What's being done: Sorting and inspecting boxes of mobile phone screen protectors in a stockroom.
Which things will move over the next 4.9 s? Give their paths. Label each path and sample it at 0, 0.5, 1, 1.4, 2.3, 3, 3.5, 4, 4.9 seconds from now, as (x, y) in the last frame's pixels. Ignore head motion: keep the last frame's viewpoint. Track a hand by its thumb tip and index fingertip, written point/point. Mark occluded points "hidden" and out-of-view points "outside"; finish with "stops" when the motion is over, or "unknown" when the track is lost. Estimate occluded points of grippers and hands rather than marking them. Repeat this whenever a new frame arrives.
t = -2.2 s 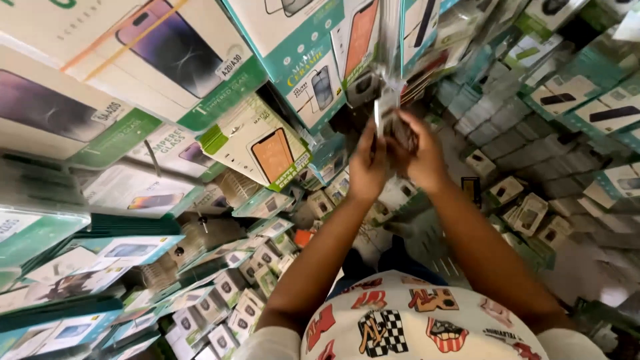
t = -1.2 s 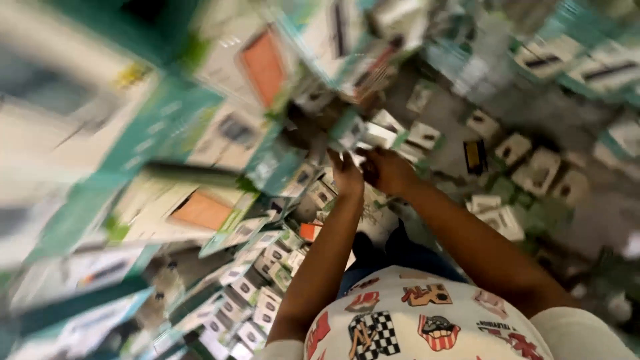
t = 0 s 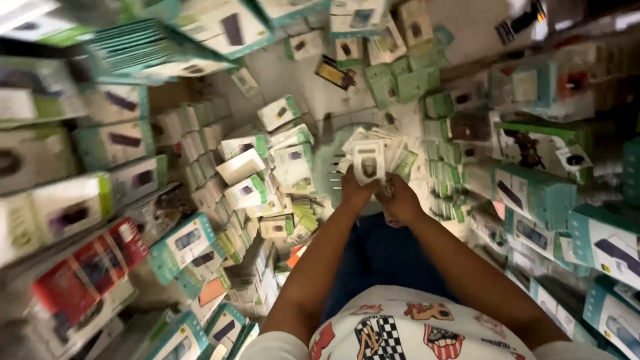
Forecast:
red and white checkered cloth: (388, 200) (283, 238) outside outside outside outside outside outside outside
small white watch protector box: (369, 165) (275, 232) outside outside outside outside outside outside outside
left hand: (378, 182)/(355, 165) (250, 223)/(290, 200) outside outside outside outside outside outside outside
right hand: (373, 192)/(384, 177) (290, 243)/(284, 225) outside outside outside outside outside outside outside

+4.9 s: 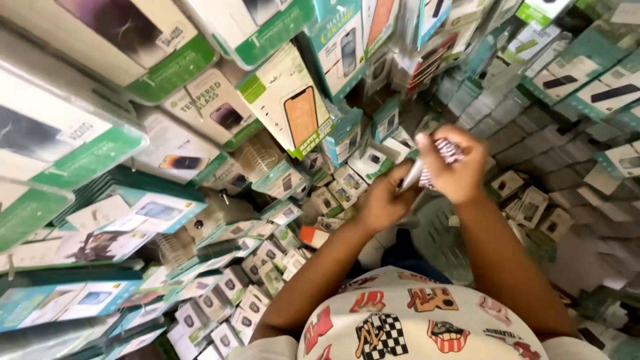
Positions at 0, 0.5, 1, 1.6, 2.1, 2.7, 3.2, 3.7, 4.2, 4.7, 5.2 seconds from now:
red and white checkered cloth: (440, 158) (494, 146) (454, 158) (492, 134) (424, 116) (399, 93) (405, 84) (386, 87) (382, 90) (385, 93) (478, 133)
small white watch protector box: (413, 174) (387, 181) (416, 175) (429, 159) (403, 108) (386, 76) (390, 67) (380, 70) (377, 68) (380, 64) hidden
left hand: (419, 190)/(422, 175) (384, 179)/(363, 156) (416, 179)/(423, 175) (427, 166)/(432, 157) (393, 125)/(389, 109) (378, 105)/(372, 93) (380, 97)/(379, 85) (385, 88)/(382, 87) (379, 69)/(368, 59) (384, 69)/(373, 56) (481, 119)/(464, 103)
right hand: (419, 138)/(427, 146) (482, 138)/(504, 117) (441, 156)/(437, 139) (474, 130)/(474, 118) (409, 115)/(414, 92) (384, 99)/(385, 73) (390, 88)/(391, 63) (374, 85)/(372, 56) (370, 89)/(367, 63) (372, 92)/(371, 67) (465, 134)/(473, 116)

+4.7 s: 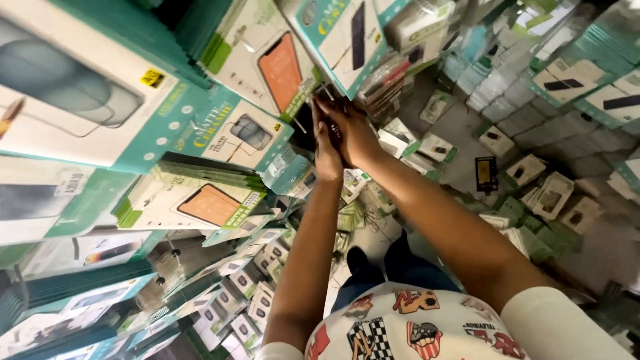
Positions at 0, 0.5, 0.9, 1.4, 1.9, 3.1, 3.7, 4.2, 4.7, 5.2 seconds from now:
red and white checkered cloth: (335, 130) (447, 165) (508, 259) (478, 289) (495, 260) (334, 295) (334, 318) (285, 352) (335, 306) (335, 315)
small white watch protector box: hidden (549, 234) (523, 244) (504, 254) (493, 227) outside (274, 355) (267, 336) (295, 348) (299, 344)
left hand: (324, 111)/(316, 92) (444, 158)/(430, 131) (491, 238)/(485, 224) (469, 255)/(461, 237) (496, 216)/(471, 217) (306, 297)/(348, 311) (283, 300)/(304, 264) (268, 284)/(317, 275) (310, 311)/(336, 299) (316, 326)/(337, 301)
right hand: (320, 130)/(315, 103) (432, 168)/(441, 145) (502, 253)/(514, 246) (485, 274)/(495, 270) (484, 263)/(501, 243) (319, 301)/(326, 286) (312, 314)/(335, 289) (279, 346)/(277, 330) (340, 294)/(341, 284) (324, 294)/(329, 307)

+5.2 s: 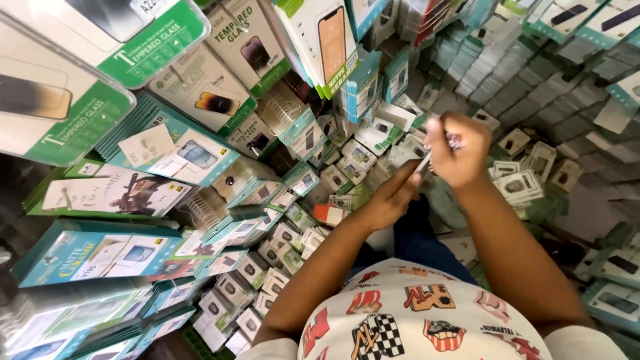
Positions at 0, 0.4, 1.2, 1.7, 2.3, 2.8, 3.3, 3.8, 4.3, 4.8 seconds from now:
red and white checkered cloth: (448, 142) (488, 128) (462, 143) (465, 141) (413, 165) (452, 120) (438, 79) (427, 24) (424, 31) (404, 86)
small white watch protector box: (422, 165) (388, 178) (413, 168) (375, 171) (382, 169) (404, 157) (421, 72) (408, 17) (396, 14) (385, 9)
left hand: (415, 181)/(425, 166) (401, 179)/(370, 159) (400, 203)/(404, 177) (391, 163)/(362, 145) (395, 163)/(394, 162) (406, 146)/(399, 150) (427, 89)/(416, 78) (406, 40)/(402, 27) (391, 50)/(383, 43) (383, 88)/(374, 92)
right hand: (440, 118)/(439, 141) (501, 102)/(508, 98) (483, 101)/(465, 128) (446, 137)/(454, 122) (412, 157)/(403, 141) (438, 118)/(432, 106) (428, 77)/(430, 62) (411, 33)/outside (408, 32)/outside (403, 84)/(395, 74)

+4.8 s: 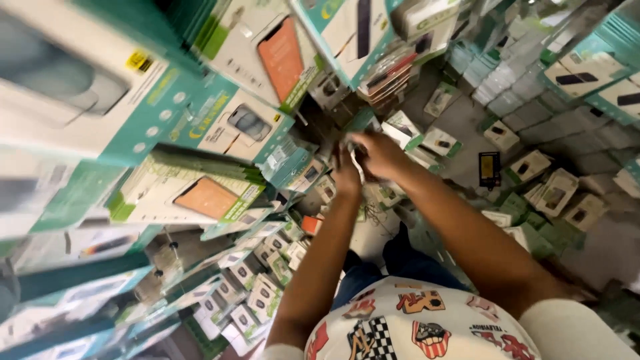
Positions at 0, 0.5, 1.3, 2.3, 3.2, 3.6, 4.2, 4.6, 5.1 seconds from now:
red and white checkered cloth: (360, 158) (521, 257) (466, 288) (458, 263) (258, 356) (281, 305) (269, 335) outside outside
small white watch protector box: (499, 248) (499, 248) (494, 248) (447, 214) (256, 296) (296, 309) (240, 321) (225, 296) (227, 334)
left hand: (344, 148)/(340, 145) (444, 210)/(444, 203) (475, 262)/(466, 244) (426, 221)/(434, 210) (229, 315)/(279, 290) (263, 315)/(304, 295) (249, 342)/(231, 287) (203, 310)/(235, 288) (185, 352)/(239, 299)
right hand: (358, 158)/(352, 143) (516, 248)/(517, 235) (471, 270)/(480, 267) (454, 270)/(445, 245) outside/(251, 342) (270, 304)/(263, 295) (251, 340)/(255, 314) outside (216, 355)/(177, 351)

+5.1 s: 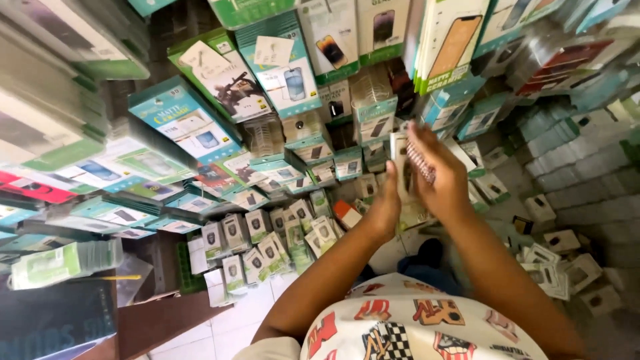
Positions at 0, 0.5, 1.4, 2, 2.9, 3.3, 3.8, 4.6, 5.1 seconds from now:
red and white checkered cloth: (420, 162) (488, 164) (540, 149) (452, 172) (433, 186) (450, 167) (449, 201) (546, 80) (536, 78)
small white watch protector box: (402, 167) (465, 176) (415, 175) (425, 197) (404, 185) (411, 181) (426, 183) (533, 58) (522, 63)
left hand: (389, 148)/(402, 156) (454, 189)/(465, 180) (422, 176)/(415, 171) (427, 216)/(431, 199) (413, 194)/(413, 197) (414, 193)/(414, 194) (418, 184)/(427, 189) (522, 70)/(521, 65) (504, 78)/(496, 75)
right hand: (410, 165)/(401, 134) (494, 135)/(480, 146) (557, 125)/(551, 119) (447, 150)/(443, 154) (426, 174)/(425, 166) (439, 158)/(437, 153) (429, 192)/(438, 171) (524, 74)/(550, 51) (516, 78)/(538, 55)

